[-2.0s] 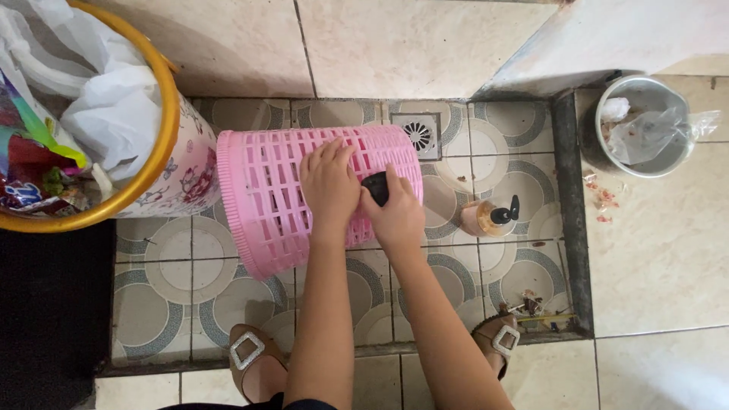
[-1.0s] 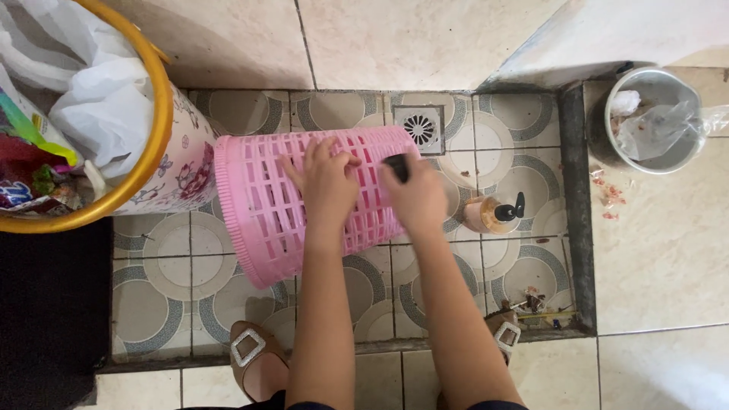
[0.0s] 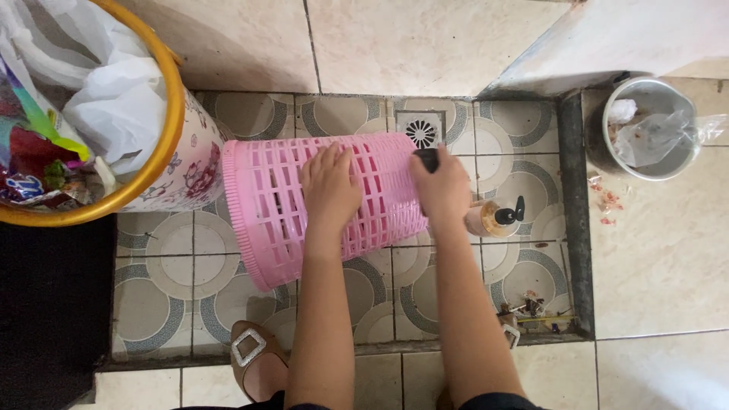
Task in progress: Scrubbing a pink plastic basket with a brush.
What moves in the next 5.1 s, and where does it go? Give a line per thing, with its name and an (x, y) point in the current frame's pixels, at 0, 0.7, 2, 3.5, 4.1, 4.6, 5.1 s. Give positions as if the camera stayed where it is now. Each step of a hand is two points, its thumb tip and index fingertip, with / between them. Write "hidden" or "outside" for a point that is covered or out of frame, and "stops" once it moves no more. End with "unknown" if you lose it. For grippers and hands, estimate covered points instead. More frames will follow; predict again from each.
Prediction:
pink plastic basket: (325, 205) (327, 207) (331, 213) (326, 219) (325, 220) (328, 221) (328, 226)
black scrub brush: (427, 166) (392, 172) (421, 170) (395, 174) (388, 171) (394, 167) (402, 170)
left hand: (354, 175)/(346, 147) (359, 181)/(348, 149) (379, 209)/(357, 157) (391, 215)/(370, 164) (392, 210)/(365, 163) (386, 208)/(361, 162) (376, 202)/(350, 161)
right hand: (410, 165)/(423, 167) (377, 169)/(401, 161) (406, 159)/(430, 153) (379, 172)/(401, 163) (375, 160)/(394, 156) (377, 160)/(400, 157) (383, 163)/(403, 163)

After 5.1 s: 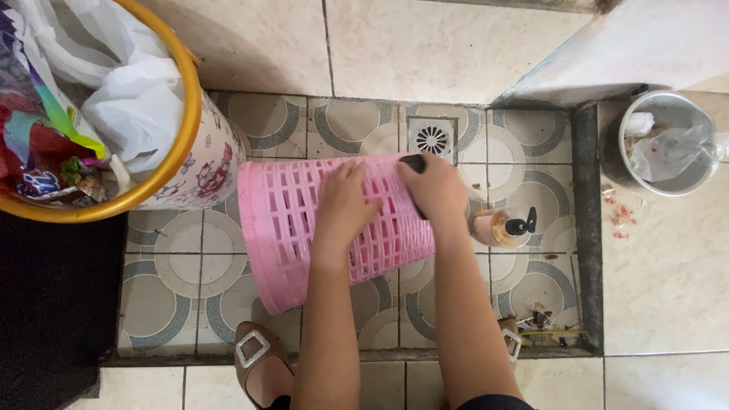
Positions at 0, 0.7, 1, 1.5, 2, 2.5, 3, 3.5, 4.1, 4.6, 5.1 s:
pink plastic basket: (338, 227) (337, 235) (333, 207) (328, 167) (325, 166) (326, 164) (318, 168) (321, 171) stops
black scrub brush: (415, 174) (419, 182) (423, 178) (423, 177) (421, 166) (424, 165) (406, 165) (427, 162) (424, 164) stops
left hand: (386, 204)/(362, 163) (319, 186)/(271, 162) (307, 168)/(272, 148) (320, 160)/(290, 138) (341, 131)/(319, 104) (357, 132)/(335, 102) (336, 132)/(330, 112) (337, 133)/(335, 118) (337, 132)/(327, 109) (331, 130)/(324, 111) (329, 133)/(324, 112)
right hand: (396, 166)/(415, 167) (404, 169)/(424, 160) (408, 162)/(426, 151) (411, 163)/(430, 147) (410, 158)/(440, 140) (407, 160)/(452, 140) (393, 159)/(421, 140) (409, 158)/(433, 143) (406, 158)/(434, 141) (410, 165)/(439, 146) (415, 163)/(444, 149)

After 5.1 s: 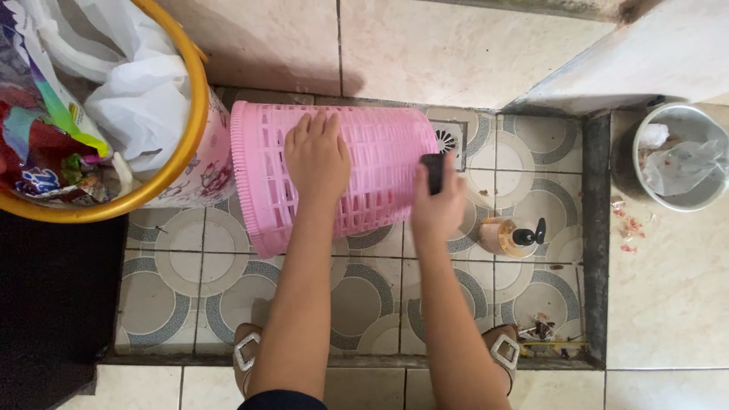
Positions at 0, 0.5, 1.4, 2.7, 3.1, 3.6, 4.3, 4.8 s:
black scrub brush: (433, 175) (444, 176) (421, 164) (348, 194) (375, 187) (371, 173) (381, 174) (393, 179)
left hand: (338, 136)/(333, 114) (343, 136)/(337, 118) (331, 138)/(328, 116) (321, 142)/(331, 123) (318, 142)/(329, 121) (320, 145)/(332, 122) (321, 138)/(332, 128) (337, 138)/(332, 120)
right hand: (423, 169)/(453, 155) (434, 168)/(464, 158) (409, 158)/(436, 143) (335, 197)/(361, 165) (360, 187)/(388, 162) (354, 172)/(383, 150) (363, 175)/(392, 148) (377, 179)/(404, 158)

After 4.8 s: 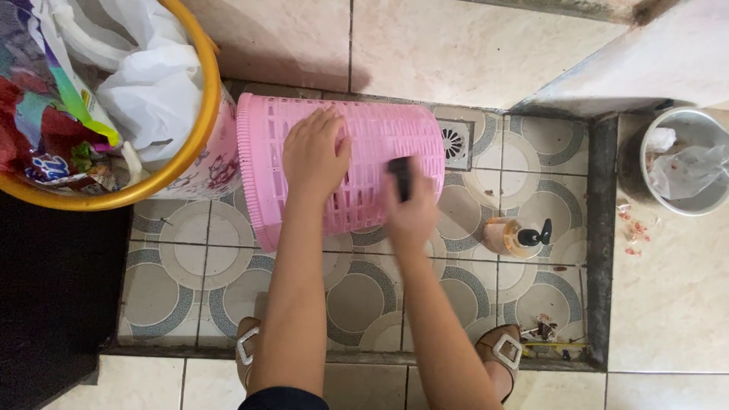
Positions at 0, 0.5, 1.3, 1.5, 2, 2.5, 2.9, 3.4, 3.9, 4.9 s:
black scrub brush: (401, 179) (416, 169) (414, 155) stops
left hand: (347, 136)/(341, 118) (361, 187)/(351, 122) (349, 190)/(354, 122) (351, 190)/(354, 120) (345, 191)/(354, 121) (351, 186)/(353, 121) stops
right hand: (385, 178)/(412, 158) (402, 164)/(431, 146) (400, 157)/(425, 131) stops

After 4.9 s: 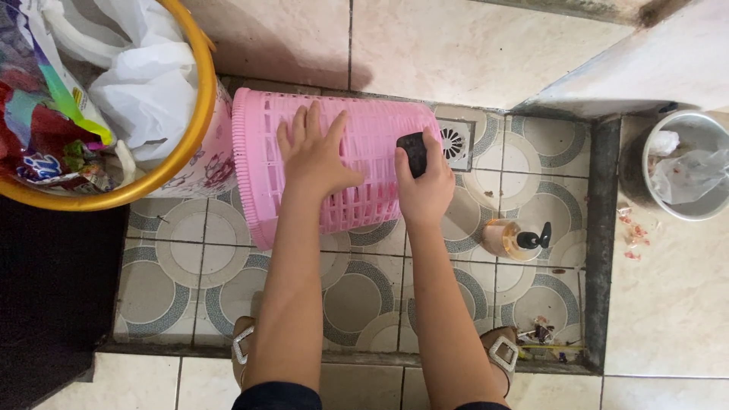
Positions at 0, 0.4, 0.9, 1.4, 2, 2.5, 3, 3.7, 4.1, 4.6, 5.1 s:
left hand: (352, 186)/(342, 111) (348, 178)/(345, 116) (355, 173)/(345, 114) (352, 174)/(347, 117) (352, 172)/(348, 117) (357, 172)/(349, 118) (360, 167)/(352, 120) (358, 167)/(348, 118) (364, 178)/(354, 122) (367, 181)/(352, 124) (371, 179)/(350, 128)

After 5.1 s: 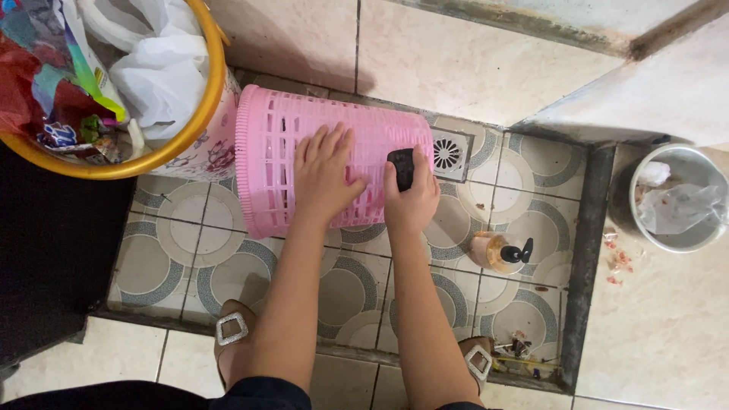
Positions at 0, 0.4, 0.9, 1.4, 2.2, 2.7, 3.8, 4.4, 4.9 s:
left hand: (365, 180)/(349, 130) (359, 180)/(351, 136) (361, 171)/(349, 132) (364, 172)/(348, 125) (375, 179)/(351, 124) (373, 177)/(355, 125) (376, 171)/(363, 132) stops

